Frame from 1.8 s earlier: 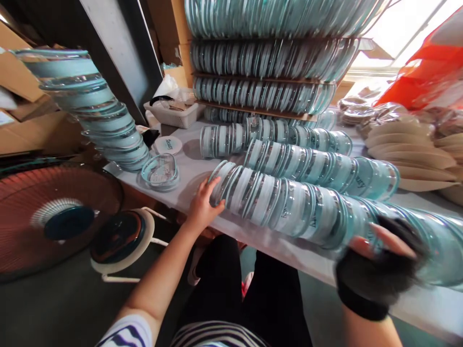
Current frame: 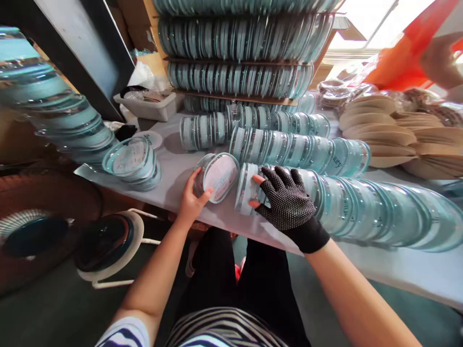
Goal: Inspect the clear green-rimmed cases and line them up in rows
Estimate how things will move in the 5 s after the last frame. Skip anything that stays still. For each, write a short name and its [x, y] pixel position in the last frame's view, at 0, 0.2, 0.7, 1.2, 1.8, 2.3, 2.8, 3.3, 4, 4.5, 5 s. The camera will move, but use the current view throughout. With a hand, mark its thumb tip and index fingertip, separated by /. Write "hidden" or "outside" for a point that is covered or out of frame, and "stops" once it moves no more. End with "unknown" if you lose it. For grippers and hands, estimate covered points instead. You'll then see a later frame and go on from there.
clear green-rimmed case: [217, 177] [209, 176] [204, 186] [199, 174] [203, 172] stops
clear green-rimmed case: [247, 189] [247, 189] [247, 189] [247, 189] [237, 180] [227, 178] stops
clear green-rimmed case: hidden hidden [274, 191] [274, 191] [274, 191] [274, 191] [271, 182] [272, 186] [269, 182] [115, 143] [127, 147]
left hand: [214, 189]/[202, 169] [209, 195]/[199, 176] [205, 210]/[214, 206] [214, 200]/[206, 181] [230, 195]/[232, 187] [272, 212]/[281, 189] [256, 201]/[264, 181] [279, 178]/[286, 170] [269, 190]/[276, 171] [88, 141]/[67, 129] [247, 213]/[239, 177]
right hand: [252, 199]/[255, 177] [263, 198]/[265, 169] [291, 194]/[295, 169] [286, 197]/[285, 182] [283, 198]/[283, 182] [298, 197]/[292, 181] [302, 201]/[289, 187] [288, 196]/[293, 168] [302, 200]/[300, 174] unknown

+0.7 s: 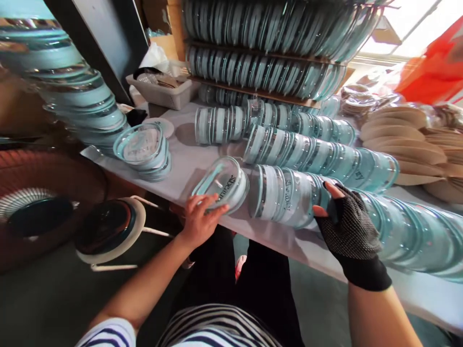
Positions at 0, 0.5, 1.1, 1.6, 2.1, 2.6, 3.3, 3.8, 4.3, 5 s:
clear green-rimmed case: [221, 185] [220, 173] [225, 171] stops
clear green-rimmed case: [266, 193] [266, 193] [257, 182] [248, 180] stops
clear green-rimmed case: [288, 197] [288, 197] [288, 197] [288, 197] [288, 187] [287, 191] [287, 187] [126, 128] [142, 134] [142, 134]
clear green-rimmed case: hidden hidden hidden hidden [315, 199] [317, 200] [316, 201] [314, 202] [314, 202] [255, 181]
clear green-rimmed case: hidden hidden hidden hidden hidden hidden hidden hidden [460, 255] [378, 220]
left hand: [215, 209]/[226, 206] [226, 200]/[223, 179] [244, 196]/[247, 188] [286, 219]/[301, 196] [271, 205]/[283, 186] [299, 184]/[306, 176] [289, 197]/[300, 177] [99, 122]/[77, 107] [267, 220]/[262, 181] [258, 193]/[261, 176]
right hand: [312, 204]/[323, 178] [305, 205]/[306, 189] [302, 206]/[303, 189] [319, 207]/[314, 190] [322, 212]/[309, 195] [305, 204]/[314, 175] [321, 210]/[322, 183] unknown

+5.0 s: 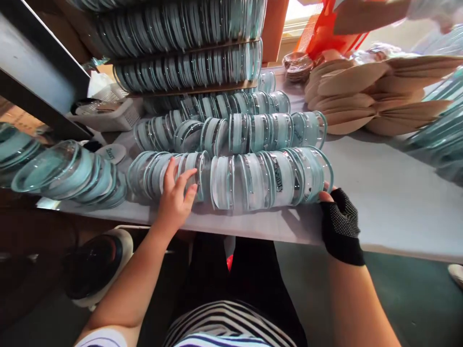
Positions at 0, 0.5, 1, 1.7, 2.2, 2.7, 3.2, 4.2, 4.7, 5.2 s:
clear green-rimmed case: [192, 176] [192, 169] [187, 167] [169, 171] stops
clear green-rimmed case: [223, 182] [223, 182] [223, 182] [204, 173] [190, 177] stops
clear green-rimmed case: [255, 181] [255, 181] [255, 181] [255, 181] [230, 172] [230, 176] [217, 176] stops
clear green-rimmed case: [284, 178] [284, 178] [284, 178] [284, 178] [271, 176] [264, 183] [257, 180] [253, 176] [277, 187] [277, 183]
clear green-rimmed case: [315, 175] [315, 175] [316, 174] [308, 175] [293, 177] [285, 182] [289, 177] [293, 174] [303, 176] [309, 175]
left hand: [197, 186]/[197, 170] [200, 190]/[203, 176] [215, 200]/[213, 180] [221, 197]/[221, 183] [240, 193]/[248, 174] [229, 195]/[229, 185] [267, 204]/[280, 178] [246, 192]/[263, 171] [286, 232]/[291, 196] [260, 227]/[272, 205]
right hand: [321, 191]/[316, 182] [321, 191]/[317, 182] [325, 190]/[321, 183] [326, 191]/[313, 193] [282, 173]/[280, 158] [279, 183]/[280, 164] [301, 181]/[296, 171] [331, 178]/[328, 166] [336, 178]/[312, 168] [316, 192]/[318, 182]

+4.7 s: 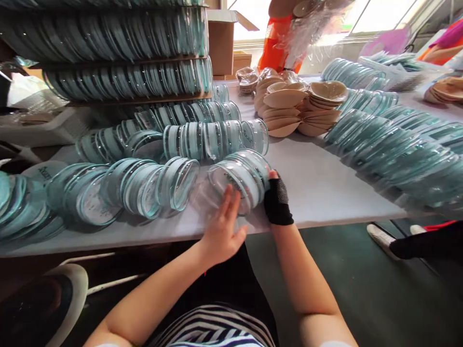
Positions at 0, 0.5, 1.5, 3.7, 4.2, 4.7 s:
clear green-rimmed case: [67, 191] [67, 191] [67, 191] [80, 207] [79, 205] [75, 204]
clear green-rimmed case: [93, 197] [93, 197] [93, 197] [112, 203] [107, 203] [107, 203]
clear green-rimmed case: [119, 183] [119, 183] [119, 183] [135, 198] stops
clear green-rimmed case: [145, 189] [145, 189] hidden [163, 194] stops
clear green-rimmed case: [177, 184] [177, 184] [181, 182] [185, 190] stops
clear green-rimmed case: [233, 186] [230, 183] [206, 177] [210, 187] stops
clear green-rimmed case: [255, 173] [256, 173] hidden [241, 181] stops
clear green-rimmed case: [257, 137] [257, 137] [257, 137] [257, 137] [266, 145] [257, 178]
left hand: [240, 224]/[237, 191] [218, 224]/[225, 203] [183, 201]/[181, 169] [103, 215]/[88, 188] [106, 221]/[55, 202] [104, 221]/[56, 203]
right hand: [271, 172]/[257, 166] [259, 185]/[262, 177] unknown

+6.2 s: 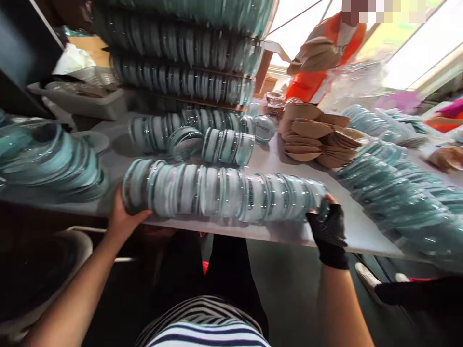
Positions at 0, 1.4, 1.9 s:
left hand: [153, 206]/[125, 180] [147, 185]/[151, 172] [148, 184]/[153, 172]
right hand: [308, 209]/[324, 195] [158, 165]/[160, 160] [152, 225]/[158, 225]

